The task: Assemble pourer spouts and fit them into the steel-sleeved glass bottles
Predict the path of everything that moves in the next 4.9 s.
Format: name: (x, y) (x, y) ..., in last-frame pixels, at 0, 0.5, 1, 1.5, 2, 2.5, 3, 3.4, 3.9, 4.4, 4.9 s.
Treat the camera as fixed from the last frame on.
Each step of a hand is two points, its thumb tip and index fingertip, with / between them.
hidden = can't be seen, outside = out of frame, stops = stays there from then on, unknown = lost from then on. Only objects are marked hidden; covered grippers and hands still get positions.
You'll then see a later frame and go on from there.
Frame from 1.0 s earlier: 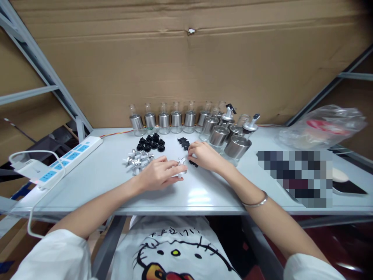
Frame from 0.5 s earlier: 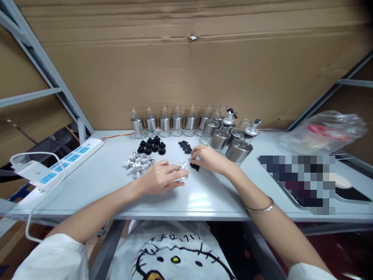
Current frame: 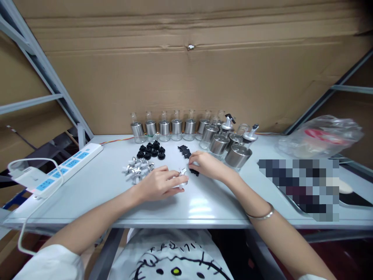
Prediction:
right hand: (190, 166)/(189, 168) (189, 161)/(188, 164) (184, 161)/(186, 165) (186, 165)/(187, 162) (185, 172)/(189, 168) (191, 153)/(190, 165) (185, 163)/(194, 175) (188, 160)/(194, 171) (185, 164)/(190, 172) (184, 165)/(195, 179) (184, 162)/(191, 173)

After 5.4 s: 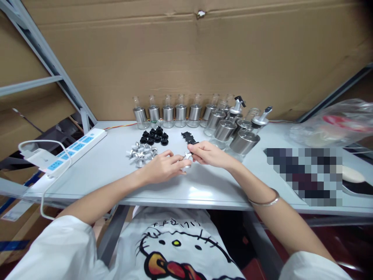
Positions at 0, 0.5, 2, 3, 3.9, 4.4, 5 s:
silver pourer spout: (188, 159) (186, 156) (186, 149) (187, 150) (186, 146) (188, 149) (190, 148)
left hand: (185, 171)/(190, 163) (184, 170)/(188, 163) (162, 127)/(163, 127) (159, 126)/(156, 128) (174, 156)/(173, 162) (173, 160)/(173, 164) (180, 169)/(179, 159)
right hand: (187, 145)/(201, 159) (185, 145)/(197, 158) (187, 141)/(194, 152) (188, 141)/(196, 153) (188, 137)/(191, 147) (187, 136)/(186, 149) (188, 136)/(187, 149)

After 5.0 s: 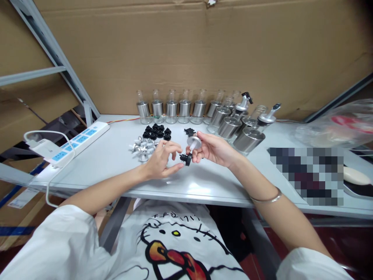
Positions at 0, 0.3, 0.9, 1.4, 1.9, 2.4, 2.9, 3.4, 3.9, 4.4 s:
silver pourer spout: (194, 143) (193, 143) (187, 144) (186, 151) (182, 147) (181, 146) (184, 149) (182, 150) stops
black ribbed stopper: (186, 159) (187, 161) (178, 149) (179, 151) (175, 146) (175, 146) (180, 152) (176, 150) (177, 151) (178, 153)
left hand: (183, 163)/(182, 154) (185, 166)/(186, 156) (178, 154)/(175, 149) (178, 155)/(178, 149) (176, 148)/(175, 144) (177, 151)/(178, 146) (181, 155)/(181, 150) (180, 153)/(177, 149) (180, 155)/(180, 152) (180, 157)/(180, 154)
right hand: (193, 132)/(191, 144) (192, 132)/(191, 145) (189, 137)/(190, 146) (186, 149)/(190, 161) (186, 149)/(182, 147) (184, 148)/(184, 148) (186, 147)/(188, 151) (183, 154)/(186, 153) (183, 152)/(190, 155) (183, 152)/(189, 155)

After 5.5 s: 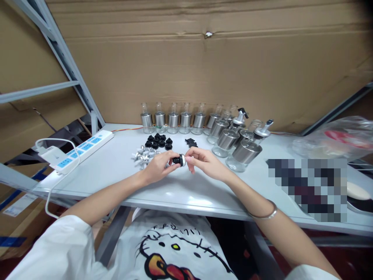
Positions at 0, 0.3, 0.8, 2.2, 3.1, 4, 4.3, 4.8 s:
black ribbed stopper: (177, 160) (182, 158) (181, 156) (186, 162) (184, 163) (185, 166) (185, 167) (184, 169)
left hand: (179, 165)/(180, 159) (178, 163)/(183, 155) (179, 160)/(182, 154) (183, 166)/(185, 163) (183, 168)/(186, 159) (183, 172)/(187, 162) (183, 173)/(186, 164) (180, 175)/(183, 166)
right hand: (184, 158)/(186, 163) (187, 154)/(188, 160) (187, 153)/(184, 156) (190, 169)/(181, 160) (188, 169)/(183, 162) (190, 172)/(186, 166) (190, 173)/(186, 167) (188, 175)/(184, 168)

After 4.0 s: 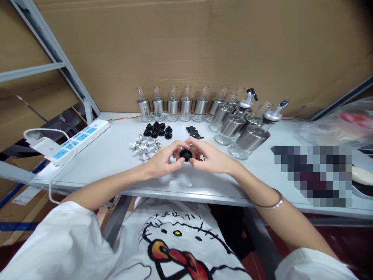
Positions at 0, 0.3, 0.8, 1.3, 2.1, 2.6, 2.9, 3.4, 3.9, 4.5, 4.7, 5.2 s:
silver pourer spout: hidden hidden hidden (185, 166) (185, 163) (185, 161) (186, 164) (185, 150) (188, 149) (188, 154) stops
black ribbed stopper: (186, 155) (186, 156) (184, 158) (184, 159) (184, 157) (183, 155) (184, 157) (185, 154) (188, 159) (187, 162) stops
left hand: (184, 161)/(188, 151) (183, 162)/(187, 152) (181, 164)/(183, 155) (180, 164)/(182, 158) (182, 161)/(185, 153) (183, 159)/(185, 151) (182, 162)/(186, 154) (183, 160)/(185, 149) (190, 165)/(187, 152) (189, 167)/(192, 158) stops
right hand: (191, 161)/(187, 155) (191, 162)/(187, 156) (189, 164)/(185, 157) (189, 164)/(188, 158) (185, 163)/(184, 156) (186, 161)/(183, 155) (190, 163)/(188, 157) (190, 161)/(190, 153) (193, 149)/(196, 150) (199, 137)/(196, 140) (206, 136)/(199, 137) (207, 139)/(200, 140)

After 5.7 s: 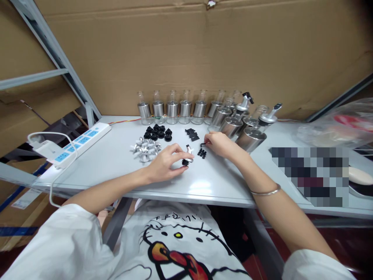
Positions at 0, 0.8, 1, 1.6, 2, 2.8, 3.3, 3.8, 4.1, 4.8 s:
black spout lever: (203, 145) (188, 139) (187, 141) (186, 141) (185, 140) (184, 146) (183, 148) (186, 145) (189, 147) (189, 136)
left hand: (187, 166)/(193, 159) (188, 165)/(191, 156) (188, 164)/(191, 155) (187, 162)/(189, 152) (187, 163)/(188, 151) (187, 169)/(189, 158) (187, 168)/(188, 159) (186, 164)/(188, 152) (187, 165)/(188, 153) (187, 163)/(187, 144)
right hand: (208, 143)/(205, 145) (192, 142)/(191, 142) (191, 144)/(191, 144) (190, 146)/(189, 145) (189, 150)/(187, 144) (184, 163)/(195, 158) (186, 158)/(198, 166) (191, 151)/(196, 160) (189, 151)/(199, 160) (193, 139)/(194, 139)

